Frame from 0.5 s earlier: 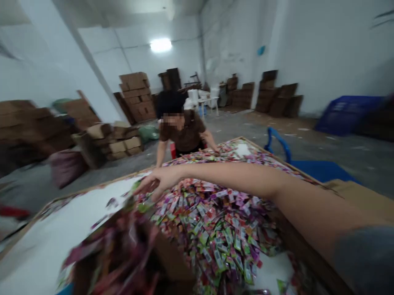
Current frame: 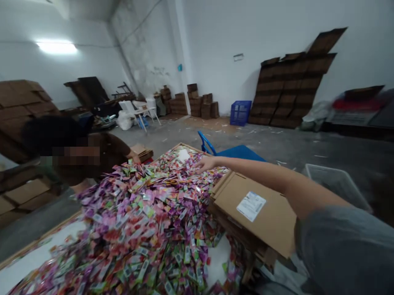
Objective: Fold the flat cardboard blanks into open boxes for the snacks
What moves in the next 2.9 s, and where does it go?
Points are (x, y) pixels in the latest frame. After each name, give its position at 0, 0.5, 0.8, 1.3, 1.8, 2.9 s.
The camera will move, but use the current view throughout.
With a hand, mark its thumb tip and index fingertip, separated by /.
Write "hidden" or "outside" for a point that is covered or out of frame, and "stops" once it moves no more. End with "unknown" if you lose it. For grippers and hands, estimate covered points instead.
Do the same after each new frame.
brown cardboard box with white label: (257, 211) (269, 199) (278, 189) (319, 156) (350, 160) (319, 182)
right hand: (199, 175)/(194, 171) (265, 178)/(263, 173) (265, 167)/(266, 166) (280, 138)/(277, 128) (284, 161)/(272, 138) (290, 217)/(285, 201)

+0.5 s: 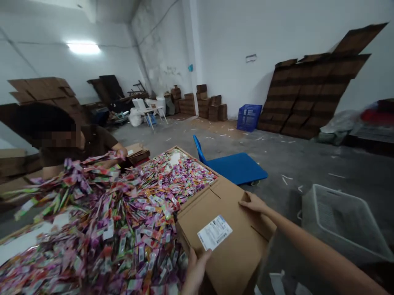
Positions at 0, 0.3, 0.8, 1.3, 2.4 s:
brown cardboard box with white label: (225, 232) (231, 226) (287, 230) (303, 244) (265, 253)
left hand: (208, 245)/(197, 238) (193, 232)/(185, 231) (188, 206)/(175, 195) (234, 226)/(220, 226) (236, 185)/(231, 194)
right hand: (238, 201)/(240, 193) (239, 190)/(243, 187) (242, 165)/(248, 149) (239, 194)/(241, 161) (235, 263)/(238, 240)

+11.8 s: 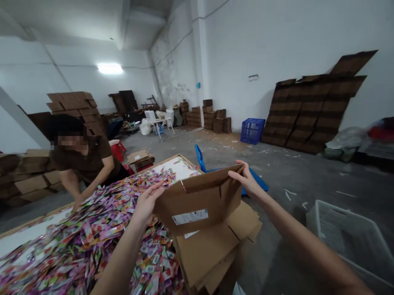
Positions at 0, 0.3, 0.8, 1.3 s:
brown cardboard box with white label: (198, 201) (206, 214) (209, 209) (206, 217)
left hand: (168, 186)/(165, 183) (195, 195)/(185, 209) (195, 194)/(200, 192) (227, 184)/(219, 185)
right hand: (227, 171)/(233, 162) (212, 190)/(219, 170) (191, 240)/(198, 202) (190, 238)/(201, 224)

